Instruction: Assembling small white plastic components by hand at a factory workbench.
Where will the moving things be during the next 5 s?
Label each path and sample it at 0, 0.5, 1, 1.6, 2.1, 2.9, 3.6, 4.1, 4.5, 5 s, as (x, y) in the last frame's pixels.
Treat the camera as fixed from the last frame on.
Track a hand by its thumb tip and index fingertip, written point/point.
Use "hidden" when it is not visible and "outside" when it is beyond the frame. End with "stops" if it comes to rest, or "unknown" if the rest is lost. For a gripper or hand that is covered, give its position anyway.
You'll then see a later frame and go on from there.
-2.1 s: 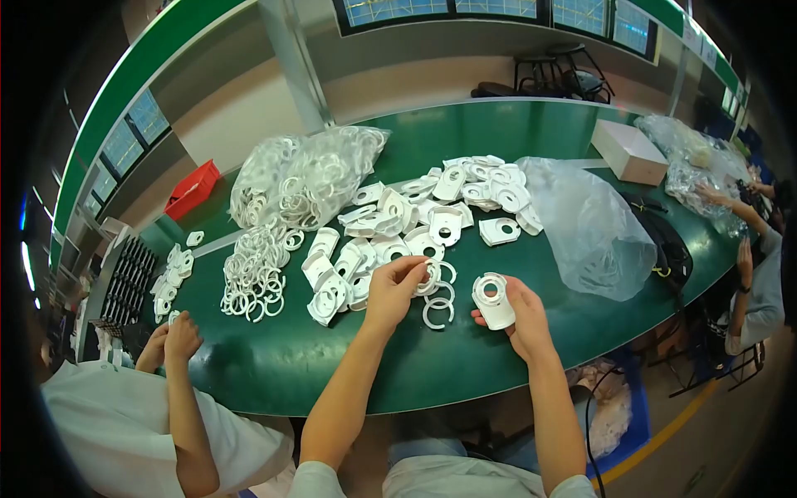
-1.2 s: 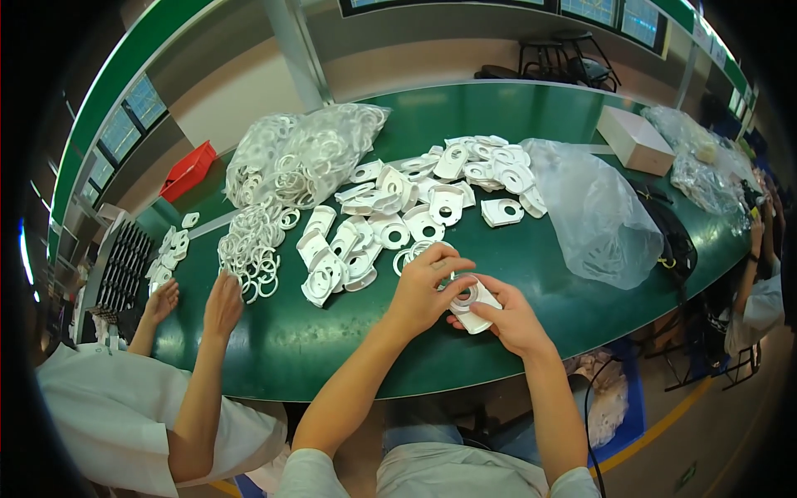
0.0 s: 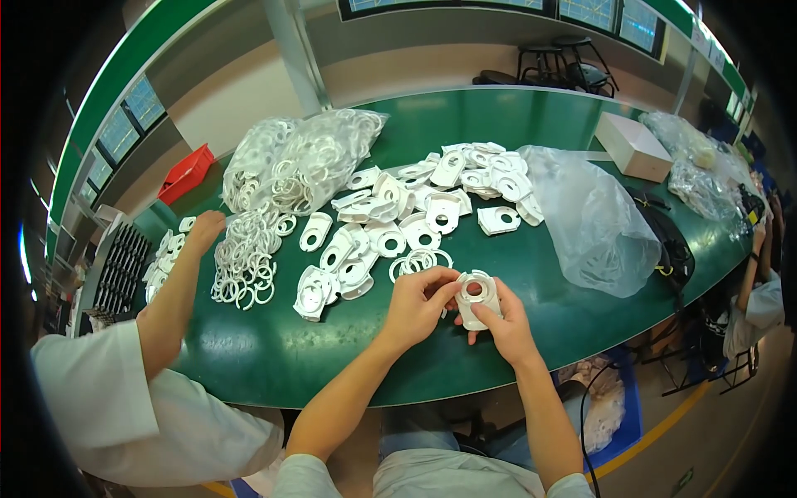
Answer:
white plastic housing: (478, 301) (474, 314) (454, 308) (467, 320) (286, 195) hidden hidden hidden hidden hidden
white split ring: (474, 288) (462, 290) (449, 293) (342, 235) (280, 202) hidden hidden hidden hidden hidden
white plastic housing: (499, 220) (499, 220) (499, 220) (499, 220) (499, 220) (499, 220) (502, 227) (476, 276) (475, 294) (472, 283)
white round plastic insert: hidden hidden hidden hidden hidden hidden hidden (587, 284) (487, 283) (480, 295)
left hand: (459, 284)/(460, 281) (466, 294)/(470, 283) (439, 308)/(448, 275) (462, 315)/(458, 300) (268, 201)/(272, 204) (351, 219)/(353, 211) (495, 246)/(490, 227) (454, 268)/(459, 258) (460, 288)/(466, 272) (446, 300)/(462, 291)
right hand: (474, 304)/(467, 284) (485, 289)/(467, 296) (471, 278)/(450, 291) (471, 302)/(455, 305) (498, 282)/(476, 290) (498, 287)/(487, 288) (582, 226)/(583, 220) (607, 283)/(595, 282) (506, 276)/(503, 273) (495, 282)/(491, 278)

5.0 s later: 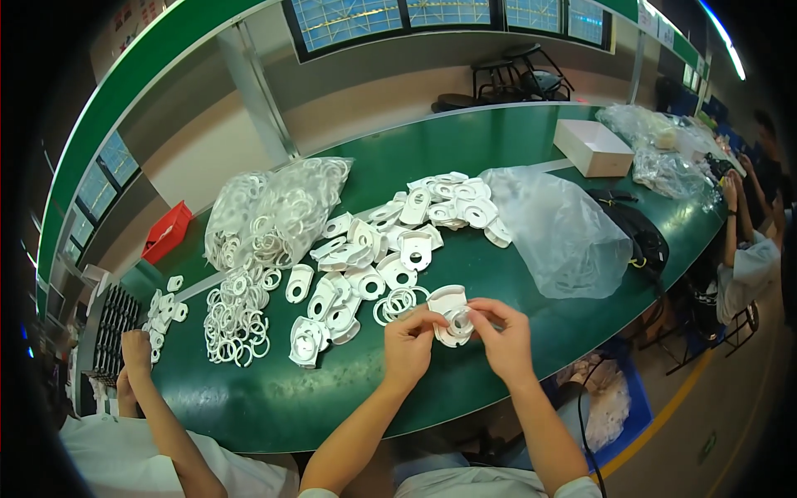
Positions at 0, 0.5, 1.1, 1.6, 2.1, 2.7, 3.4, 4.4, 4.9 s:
white plastic housing: (451, 314) (445, 315) (459, 303) (458, 302) (454, 302) (454, 301) (453, 307) (458, 318) (466, 307)
white split ring: hidden hidden (400, 335) (404, 314) (423, 320) (450, 312) (447, 318) (455, 335) (457, 319)
left hand: (430, 333)/(444, 322) (441, 323)/(434, 287) (406, 341)/(398, 333) (407, 313)/(399, 307) (430, 319)/(427, 309) (446, 324)/(446, 311) (435, 312)/(433, 311) (451, 323)/(442, 330) (450, 322)/(449, 314)
right hand: (472, 310)/(468, 306) (453, 322)/(448, 302) (461, 313)/(458, 297) (463, 310)/(457, 296) (463, 311)/(453, 296) (459, 314)/(451, 298) (458, 312)/(449, 301) (459, 316)/(455, 314) (471, 309)/(465, 298)

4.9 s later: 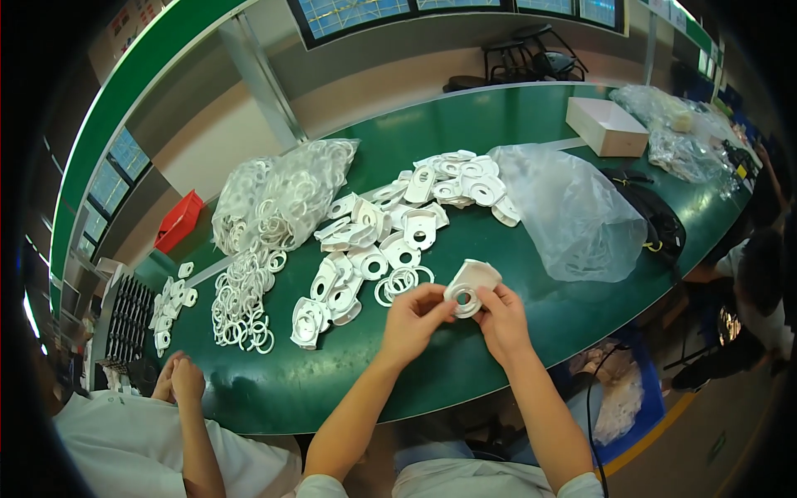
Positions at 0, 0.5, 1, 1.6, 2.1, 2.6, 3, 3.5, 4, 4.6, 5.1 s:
white plastic housing: (471, 288) (450, 329) (458, 311) (459, 309) (442, 329) (452, 317) (422, 275) (202, 285) hidden hidden hidden
white round plastic insert: (463, 299) (442, 317) (455, 300) (453, 298) (450, 302) (447, 306) (409, 275) hidden hidden hidden hidden
white split ring: (462, 300) (442, 316) (455, 299) (453, 297) (449, 301) (445, 305) (407, 276) hidden hidden hidden hidden
left hand: (454, 303)/(454, 294) (445, 304)/(449, 295) (439, 299)/(442, 289) (438, 298)/(439, 289) (425, 310)/(430, 301) (446, 317)/(447, 291) (395, 270)/(396, 259) (193, 286)/(196, 289) (324, 251)/(322, 236) (422, 284)/(417, 262) (462, 190)/(463, 184)
right hand: (477, 290)/(471, 278) (446, 328)/(443, 314) (455, 313)/(461, 299) (457, 308)/(458, 295) (445, 305)/(436, 311) (461, 293)/(454, 302) (505, 280)/(482, 285) (485, 287)/(471, 298) (487, 292)/(475, 298) (566, 207)/(568, 196) (549, 205)/(549, 200)

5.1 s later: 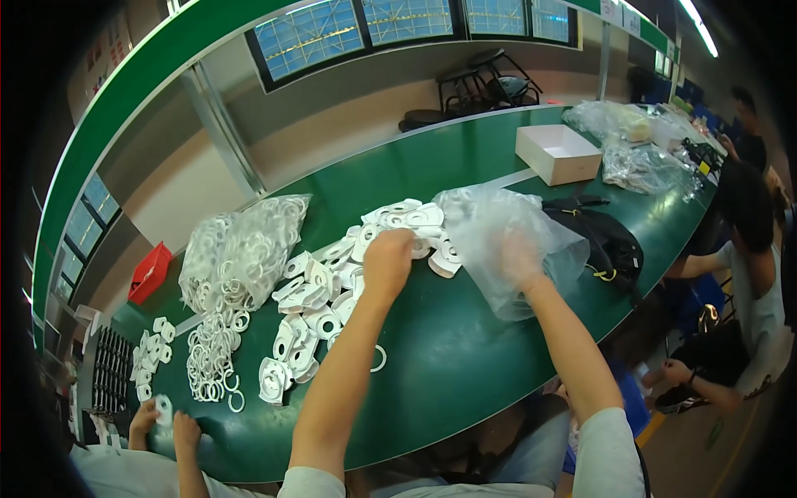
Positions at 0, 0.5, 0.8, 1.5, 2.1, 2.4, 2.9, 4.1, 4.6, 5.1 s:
white plastic housing: (416, 247) (414, 343) (433, 368) stops
white round plastic insert: hidden (522, 324) (455, 352) (424, 364) (427, 363) (430, 361) (429, 360) (419, 355) (425, 356) (426, 357)
white split ring: hidden hidden hidden hidden hidden (346, 344) (349, 336) (411, 349) (423, 353) (425, 356)
left hand: (409, 243)/(410, 236) (385, 334)/(396, 334) (411, 356)/(423, 355) (409, 357)/(422, 347) (398, 358)/(400, 343) (350, 344)/(348, 336) (354, 346)/(349, 339) (404, 371)/(410, 363) (409, 372)/(417, 361) (402, 361)/(407, 347)
right hand: (501, 243)/(502, 237) (531, 316)/(522, 316) (464, 346)/(457, 344) (437, 377)/(434, 364) (430, 362)/(424, 354) (437, 359)/(430, 354) (437, 361)/(431, 353) (436, 349)/(420, 349) (429, 367)/(425, 343) (430, 372)/(425, 348)

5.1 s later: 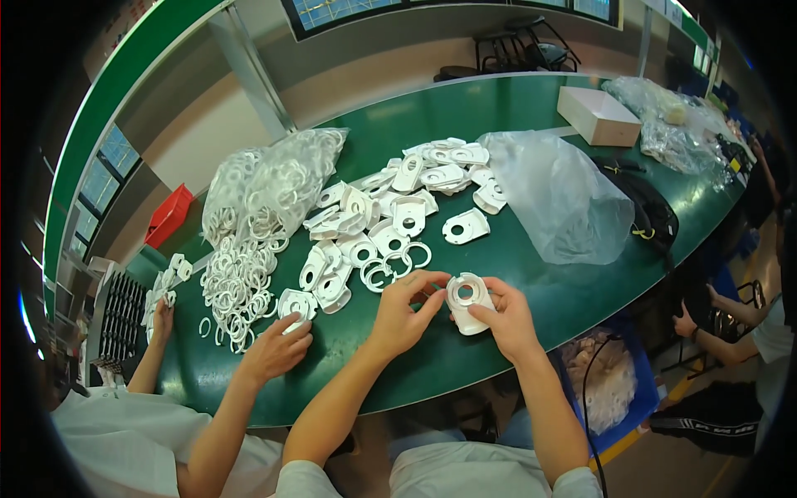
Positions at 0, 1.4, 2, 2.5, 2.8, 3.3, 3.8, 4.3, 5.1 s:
white plastic housing: (471, 304) (459, 327) (469, 316) (475, 307) (480, 305) (232, 249) (167, 321) stops
white round plastic insert: (466, 293) (455, 318) (461, 308) (470, 294) (472, 297) hidden hidden hidden hidden
white split ring: (464, 291) (455, 316) (459, 306) (470, 293) (471, 297) hidden hidden hidden hidden
left hand: (442, 293)/(448, 279) (447, 305)/(453, 298) (451, 304)/(456, 289) (455, 308)/(462, 299) (455, 304)/(462, 300) (239, 264)/(245, 264) (196, 312)/(184, 310) (404, 271)/(394, 254) (451, 233)/(449, 229)
right hand: (469, 309)/(465, 283) (462, 306)/(455, 321) (482, 291)/(459, 303) (471, 311)/(467, 288) (466, 313)/(465, 297) (484, 298)/(472, 295) (477, 304)/(471, 304) (553, 260)/(547, 252) (543, 202)/(550, 197)

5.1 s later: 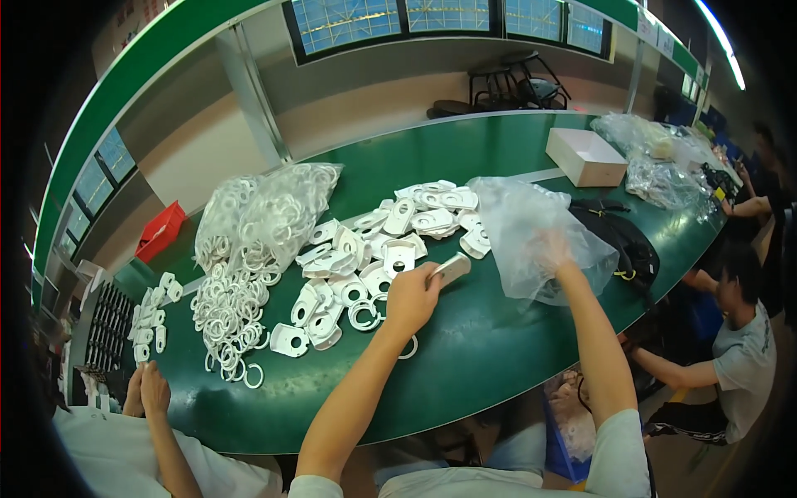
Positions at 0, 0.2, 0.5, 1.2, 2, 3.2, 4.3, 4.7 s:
white plastic housing: (451, 270) (442, 298) (441, 324) (452, 353) (471, 333) (472, 343) (455, 358) (443, 371)
white round plastic insert: hidden hidden (553, 300) (444, 348) (466, 322) (464, 332) (450, 346) hidden
white split ring: hidden hidden hidden hidden (399, 321) (462, 331) (450, 342) hidden
left hand: (438, 278)/(436, 274) (426, 302)/(429, 303) (426, 324)/(433, 318) (442, 346)/(444, 337) (405, 331)/(405, 321) (437, 337)/(443, 325) (436, 340)/(443, 329) (435, 349)/(437, 344)
right hand: (526, 245)/(533, 240) (551, 248)/(558, 243) (558, 296)/(558, 284) (449, 350)/(444, 339) (480, 320)/(465, 321) (468, 346)/(465, 324) (455, 342)/(450, 347) (447, 349)/(438, 356)

